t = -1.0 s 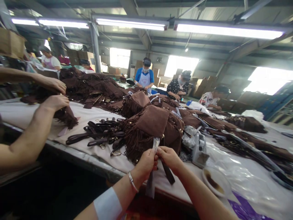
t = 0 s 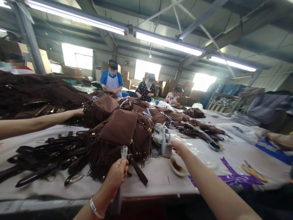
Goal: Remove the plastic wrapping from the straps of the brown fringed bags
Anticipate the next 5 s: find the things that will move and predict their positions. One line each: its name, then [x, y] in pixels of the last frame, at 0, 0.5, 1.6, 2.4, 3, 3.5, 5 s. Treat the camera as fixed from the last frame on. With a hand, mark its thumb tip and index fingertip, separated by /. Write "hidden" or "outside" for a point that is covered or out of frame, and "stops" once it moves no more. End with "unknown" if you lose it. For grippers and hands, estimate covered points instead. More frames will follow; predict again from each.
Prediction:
plastic-wrapped tassel: [120, 178] [121, 177] [122, 158] [115, 194] [121, 196] [128, 190] [127, 188]
left hand: [129, 158]/[128, 164] [128, 158]/[127, 163] [120, 166]/[123, 169] [120, 165]/[123, 168] [123, 168]/[126, 172] stops

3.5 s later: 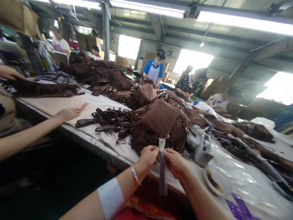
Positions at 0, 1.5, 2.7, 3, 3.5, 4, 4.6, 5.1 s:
plastic-wrapped tassel: [163, 169] [160, 167] [159, 169] [162, 169] [164, 168] [164, 168] [150, 165] [141, 140]
left hand: [160, 148]/[161, 152] [160, 149]/[161, 153] [161, 149]/[159, 151] [164, 150]/[162, 150] [165, 150]/[165, 149] [164, 145]/[164, 149] [165, 130]/[164, 137] [156, 140]/[151, 136]
right hand: [162, 151]/[161, 153] [162, 150]/[159, 153] [162, 151]/[159, 152] [163, 150]/[162, 153] [161, 149]/[162, 151] [166, 152]/[161, 155] [169, 145]/[167, 146] [165, 142]/[164, 144]

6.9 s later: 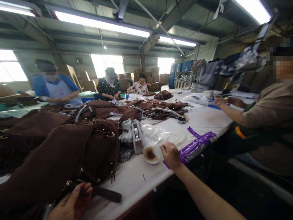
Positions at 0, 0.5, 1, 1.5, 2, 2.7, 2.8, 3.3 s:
brown fringed bag: [50, 164] [49, 167] [37, 175] [31, 180] [23, 186] [27, 185] [27, 184] [35, 179]
small translucent plastic wrap: hidden [163, 140] [110, 179] [77, 205] [84, 219] outside outside outside
left hand: [82, 190]/[83, 186] [82, 190]/[84, 186] [76, 194]/[80, 192] [65, 204]/[74, 203] [57, 219]/outside [66, 210]/[70, 215] [66, 210]/[71, 213] outside
right hand: [161, 147]/[161, 149] [164, 143]/[164, 145] [112, 175]/[117, 176] [76, 199]/[81, 198] [82, 209]/[88, 213] outside outside [66, 214]/[76, 216]

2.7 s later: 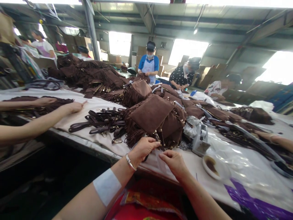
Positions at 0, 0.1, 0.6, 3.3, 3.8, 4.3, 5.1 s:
small translucent plastic wrap: [161, 160] [161, 160] [158, 154] [152, 144] [150, 143] [150, 143] [151, 150]
left hand: [162, 143]/[160, 147] [162, 143]/[160, 147] [155, 147]/[156, 149] unknown
right hand: [160, 154]/[160, 159] [160, 153]/[160, 157] [158, 145]/[158, 150] [153, 138]/[153, 142] [153, 142]/[150, 145] [155, 137]/[152, 138] [153, 142]/[149, 141]

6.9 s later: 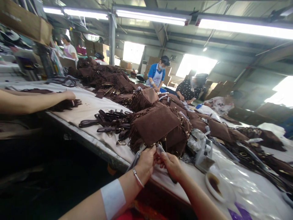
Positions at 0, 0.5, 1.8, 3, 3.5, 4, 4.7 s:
left hand: [158, 145]/[158, 150] [154, 145]/[154, 146] [156, 150]/[157, 149] [154, 147]/[152, 151] [159, 148]/[162, 152] [155, 149]/[157, 155] unknown
right hand: [162, 153]/[158, 161] [161, 152]/[162, 160] [161, 146]/[160, 150] [163, 148]/[162, 153] [159, 152]/[157, 156] [160, 151]/[154, 151] [156, 152]/[153, 153]

